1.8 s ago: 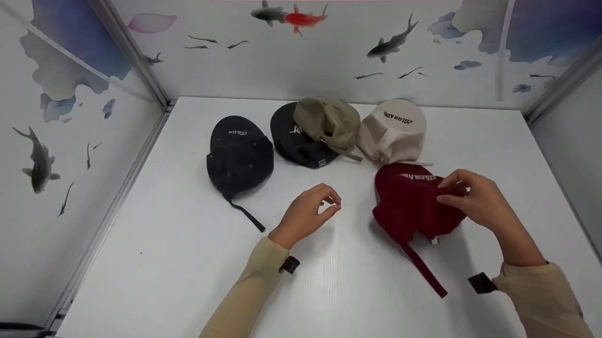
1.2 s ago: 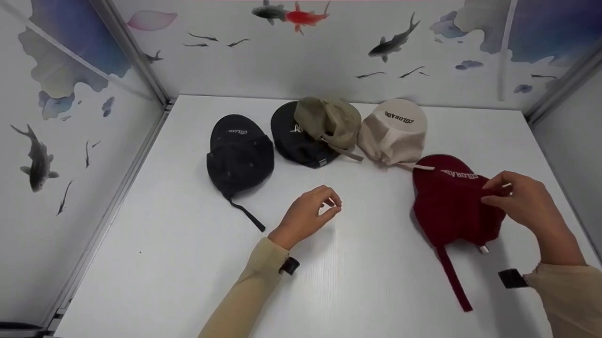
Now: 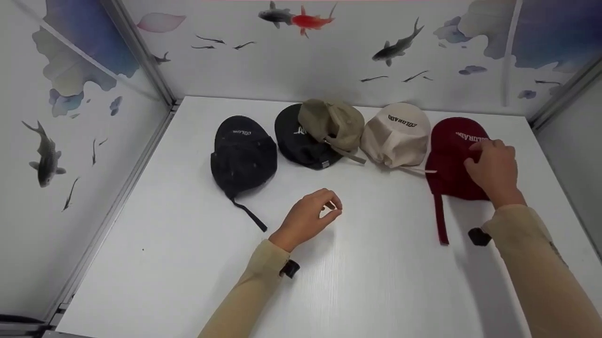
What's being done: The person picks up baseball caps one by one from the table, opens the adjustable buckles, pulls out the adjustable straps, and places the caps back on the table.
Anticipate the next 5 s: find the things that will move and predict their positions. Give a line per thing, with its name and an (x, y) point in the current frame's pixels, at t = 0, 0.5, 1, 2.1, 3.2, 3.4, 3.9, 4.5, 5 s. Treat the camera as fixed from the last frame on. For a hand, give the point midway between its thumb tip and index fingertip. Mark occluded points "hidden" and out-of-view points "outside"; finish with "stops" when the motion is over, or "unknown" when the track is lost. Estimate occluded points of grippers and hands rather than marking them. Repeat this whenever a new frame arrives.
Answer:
cream baseball cap: (396, 136) (396, 136) (392, 137) (384, 162) (374, 186) (369, 190) (366, 196) (368, 200) (363, 194)
left hand: (345, 211) (347, 213) (346, 215) (345, 214) (351, 200) (354, 202) (351, 202) (352, 195) (351, 191)
right hand: (474, 157) (416, 143) (396, 146) (400, 144) (387, 168) (382, 173) (377, 179) (381, 177) (374, 206)

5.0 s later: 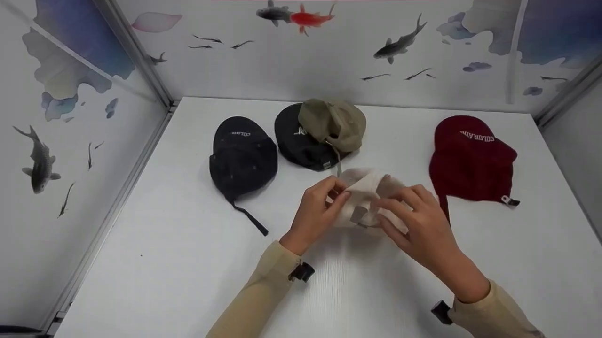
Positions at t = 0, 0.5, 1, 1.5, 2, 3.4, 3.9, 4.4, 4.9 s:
left hand: (354, 194) (356, 195) (356, 195) (361, 211) stops

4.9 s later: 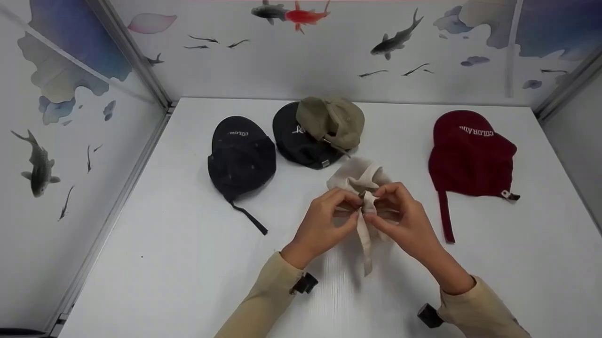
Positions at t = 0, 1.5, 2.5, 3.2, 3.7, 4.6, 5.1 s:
cream baseball cap: (360, 189) (362, 195) (365, 195) (366, 196) (367, 196) (374, 208) (377, 211)
left hand: (364, 209) (345, 204) (347, 209) (331, 196) (342, 202) (356, 197) (360, 202)
right hand: (376, 207) (380, 208) (381, 207) (389, 206) (394, 207) (390, 190) (379, 187)

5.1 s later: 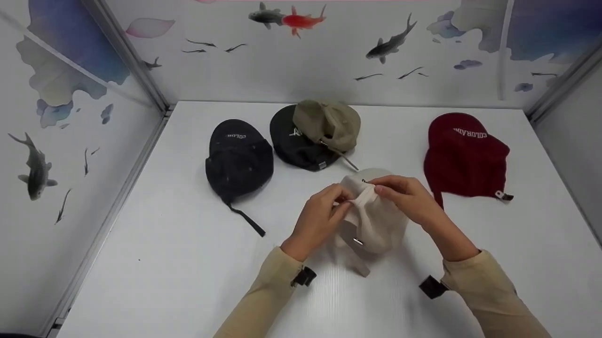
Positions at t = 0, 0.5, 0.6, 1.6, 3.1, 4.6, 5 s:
cream baseball cap: (373, 211) (382, 199) (385, 196) (393, 155) (397, 137) stops
khaki baseball cap: (326, 126) (326, 126) (326, 126) (326, 126) (333, 126) hidden (343, 132)
left hand: (357, 203) (354, 210) (354, 211) (349, 215) (330, 117) unknown
right hand: (375, 188) (386, 190) (388, 188) (412, 155) (402, 168) (398, 195) (395, 193)

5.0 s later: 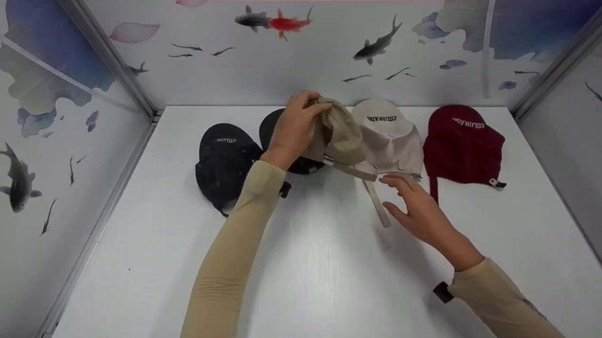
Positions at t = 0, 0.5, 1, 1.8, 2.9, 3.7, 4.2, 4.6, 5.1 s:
khaki baseball cap: (332, 134) (341, 158) (342, 178) (343, 180) (336, 176) (342, 179) stops
left hand: (329, 111) (339, 130) (349, 151) (339, 166) (350, 202) (349, 206) (348, 207) (341, 204) (341, 208)
right hand: (386, 193) (375, 188) (371, 193) (375, 193) (365, 198) (361, 206) stops

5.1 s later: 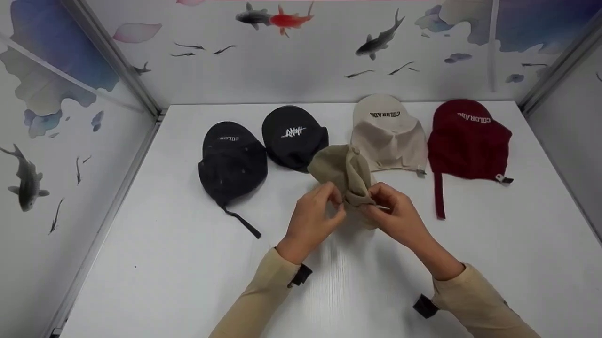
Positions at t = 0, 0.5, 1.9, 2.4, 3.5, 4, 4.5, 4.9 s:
khaki baseball cap: (345, 177) (344, 181) (349, 179) (349, 181) (352, 185) stops

